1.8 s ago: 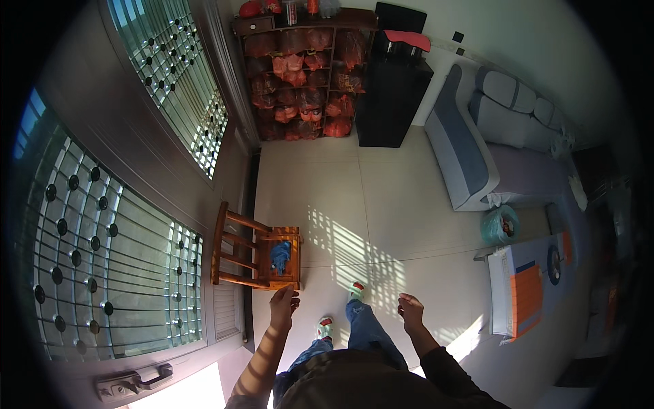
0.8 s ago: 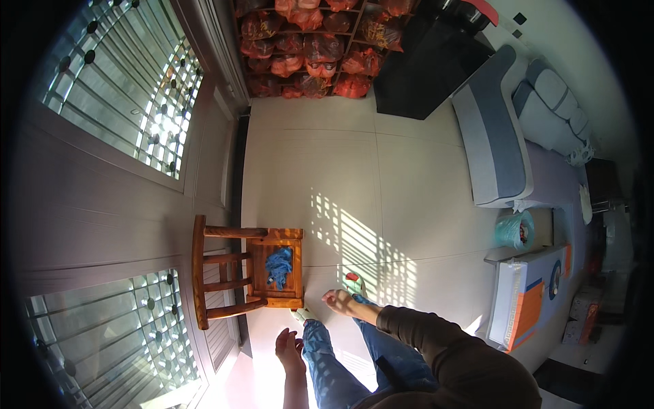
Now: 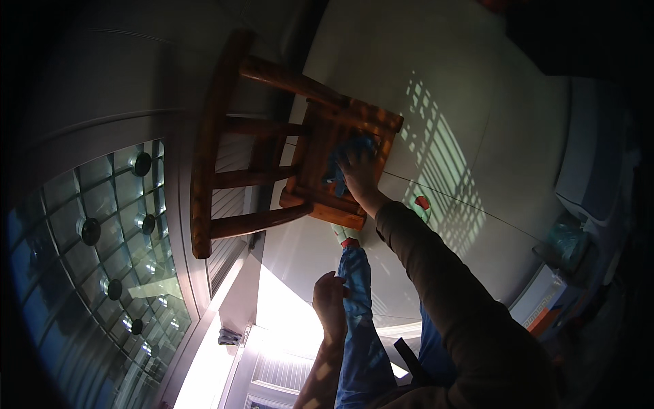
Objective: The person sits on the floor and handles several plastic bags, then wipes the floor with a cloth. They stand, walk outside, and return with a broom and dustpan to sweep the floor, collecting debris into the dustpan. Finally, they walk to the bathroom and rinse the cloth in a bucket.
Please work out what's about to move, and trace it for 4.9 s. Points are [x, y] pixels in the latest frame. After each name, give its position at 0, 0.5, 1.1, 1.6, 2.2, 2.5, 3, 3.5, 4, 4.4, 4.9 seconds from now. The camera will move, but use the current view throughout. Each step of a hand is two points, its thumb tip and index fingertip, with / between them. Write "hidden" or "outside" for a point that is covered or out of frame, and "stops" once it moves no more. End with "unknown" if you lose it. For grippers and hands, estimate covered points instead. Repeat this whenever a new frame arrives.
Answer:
blue cloth: [349, 161] [387, 235] [550, 284] [522, 389] outside outside outside outside outside [504, 408] [530, 394]
left hand: [338, 283]/[336, 274] [386, 283]/[383, 273] [563, 327]/[567, 318] [545, 372]/[550, 365] outside outside outside outside [506, 408]/[509, 408] [522, 398]/[524, 397] [542, 384]/[544, 381]
right hand: [343, 175]/[338, 161] [392, 236]/[385, 224] [548, 296]/[547, 283] [518, 395]/[521, 386] outside outside outside outside outside outside/[503, 408] [527, 397]/[529, 394]

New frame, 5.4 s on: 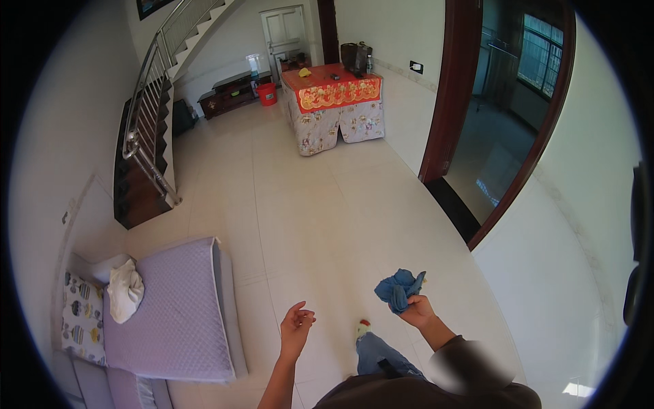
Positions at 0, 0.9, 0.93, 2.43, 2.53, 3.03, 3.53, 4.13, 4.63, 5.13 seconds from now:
blue cloth: [399, 289] [286, 127] [284, 124] [260, 77] [261, 73] [268, 67] [283, 64] [307, 56] [327, 53] [345, 47]
left hand: [314, 315]/[307, 303] [242, 141]/[240, 141] [241, 135]/[240, 136] [243, 79]/[243, 79] [244, 76]/[245, 76] [256, 69]/[257, 69] [274, 62]/[275, 63] [296, 54]/[297, 55] [320, 49]/[321, 49] [337, 45]/[338, 46]
right hand: [410, 299]/[399, 286] [291, 130]/[289, 128] [288, 126]/[287, 124] [265, 75]/[262, 76] [266, 70]/[263, 71] [270, 66]/[270, 66] [286, 62]/[284, 63] [310, 56]/[309, 55] [329, 52]/[328, 52] [347, 47]/[346, 47]

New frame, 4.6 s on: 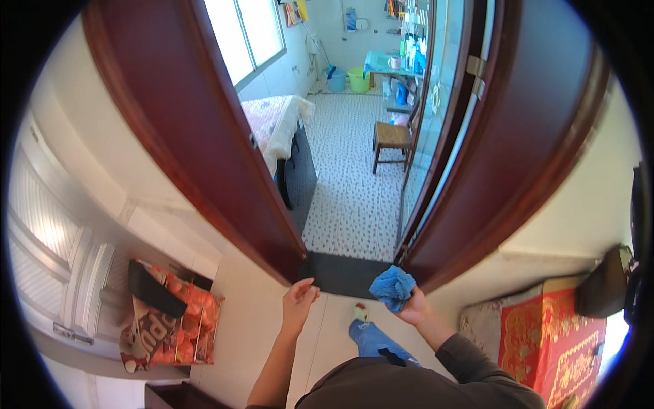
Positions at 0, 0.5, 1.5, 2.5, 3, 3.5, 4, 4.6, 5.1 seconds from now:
blue cloth: [392, 287] [345, 165] [342, 85] [338, 59] [348, 57] [355, 56] [357, 61] [353, 86] [353, 80]
left hand: [314, 291]/[313, 283] [307, 174]/[306, 172] [317, 82]/[317, 82] [314, 56]/[314, 56] [320, 52]/[321, 52] [328, 53]/[329, 54] [343, 59]/[344, 61] [351, 76]/[351, 79] [352, 79]/[352, 83]
right hand: [408, 278]/[394, 279] [357, 158]/[346, 157] [348, 82]/[342, 82] [341, 59]/[340, 58] [352, 56]/[350, 56] [358, 55]/[356, 55] [361, 61]/[359, 60] [357, 86]/[358, 87] [352, 78]/[353, 79]

